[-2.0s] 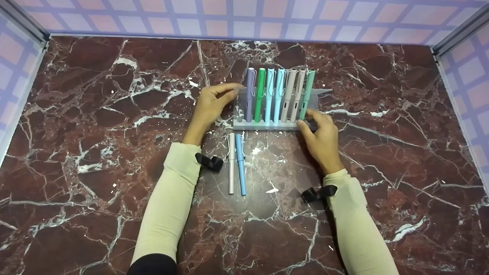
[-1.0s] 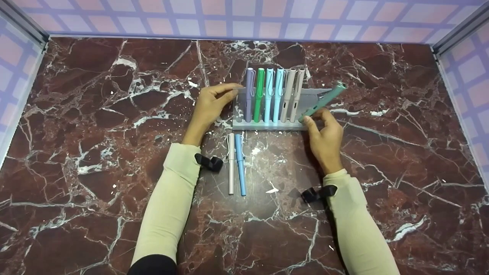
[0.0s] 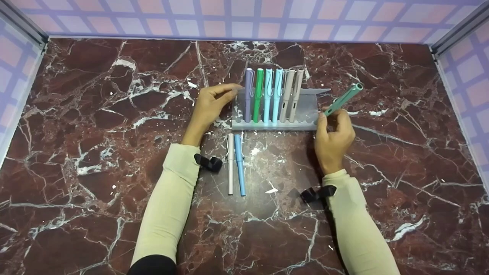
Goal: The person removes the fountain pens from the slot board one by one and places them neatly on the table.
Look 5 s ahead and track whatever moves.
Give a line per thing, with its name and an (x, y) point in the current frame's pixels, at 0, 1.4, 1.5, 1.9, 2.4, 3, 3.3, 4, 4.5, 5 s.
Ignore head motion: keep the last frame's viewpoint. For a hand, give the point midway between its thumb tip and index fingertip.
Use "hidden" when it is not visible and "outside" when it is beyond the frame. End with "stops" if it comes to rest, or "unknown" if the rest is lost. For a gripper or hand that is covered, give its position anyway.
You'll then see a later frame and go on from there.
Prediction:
mint green fountain pen: (342, 100) (310, 121) (310, 122) (300, 128) (284, 140) (262, 153) (257, 158) (253, 161) stops
right hand: (320, 109) (307, 116) (306, 118) (296, 126) (278, 137) (262, 152) (259, 157) (256, 161) (254, 161) (252, 163)

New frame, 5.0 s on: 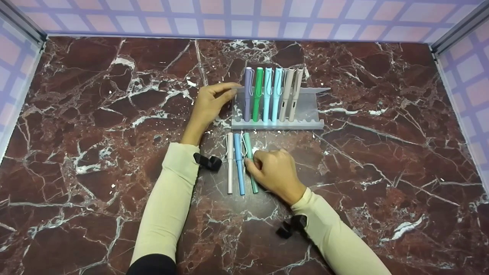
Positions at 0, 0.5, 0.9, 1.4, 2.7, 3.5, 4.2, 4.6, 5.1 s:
beige fountain pen: (296, 95) (296, 95) (296, 95) (296, 95) (296, 95) (296, 95) (300, 96) (321, 99) (331, 97)
right hand: (252, 162) (252, 161) (256, 155) (273, 135) (289, 113) (289, 112) (289, 114) (298, 109) (310, 105)

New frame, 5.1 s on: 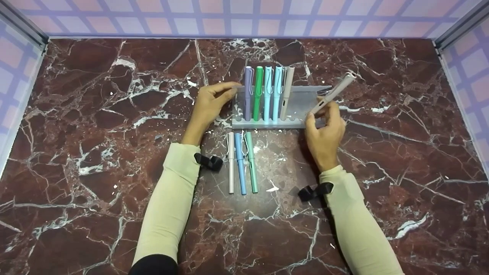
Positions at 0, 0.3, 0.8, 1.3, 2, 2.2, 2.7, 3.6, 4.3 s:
beige fountain pen: (332, 95) (330, 99) (323, 105) (317, 103) (324, 113) (321, 112) (319, 109) (297, 127) (274, 141)
right hand: (311, 103) (315, 109) (315, 112) (312, 103) (313, 111) (309, 113) (307, 105) (293, 126) (267, 133)

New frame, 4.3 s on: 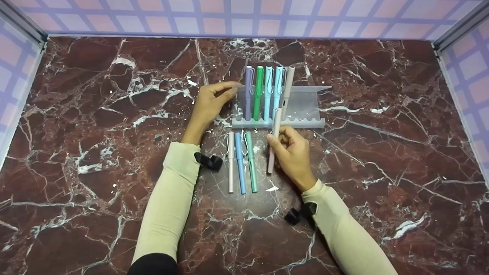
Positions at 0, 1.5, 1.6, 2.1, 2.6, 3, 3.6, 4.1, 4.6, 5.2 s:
beige fountain pen: (274, 141) (260, 159) stops
right hand: (267, 133) (261, 154) (261, 154) (260, 153) (265, 143) (275, 128) (283, 119) (280, 113) stops

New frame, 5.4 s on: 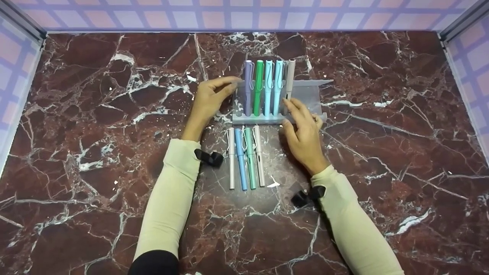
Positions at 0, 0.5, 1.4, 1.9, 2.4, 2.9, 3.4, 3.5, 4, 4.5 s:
beige fountain pen: (289, 87) (310, 81) (314, 95) (308, 98) (307, 106) (302, 112) (299, 112) (297, 114) (291, 135) (276, 147)
right hand: (282, 106) (296, 101) (308, 99) (300, 102) (298, 111) (297, 110) (293, 111) (293, 113) (287, 132) (275, 147)

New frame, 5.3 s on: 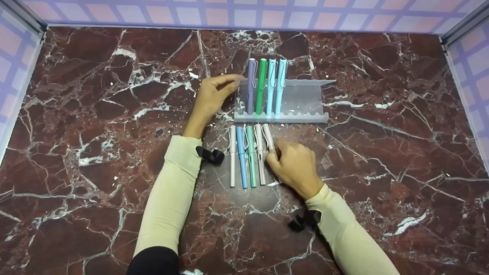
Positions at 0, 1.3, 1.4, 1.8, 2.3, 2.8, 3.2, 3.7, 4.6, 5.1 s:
light blue fountain pen: (280, 86) (280, 86) (280, 86) (280, 86) (280, 86) (280, 86) (281, 86) (282, 87) (284, 89) (296, 89)
right hand: (275, 152) (275, 147) (277, 144) (280, 128) (285, 107) (277, 98) (276, 102) (276, 103) (277, 103) (284, 100)

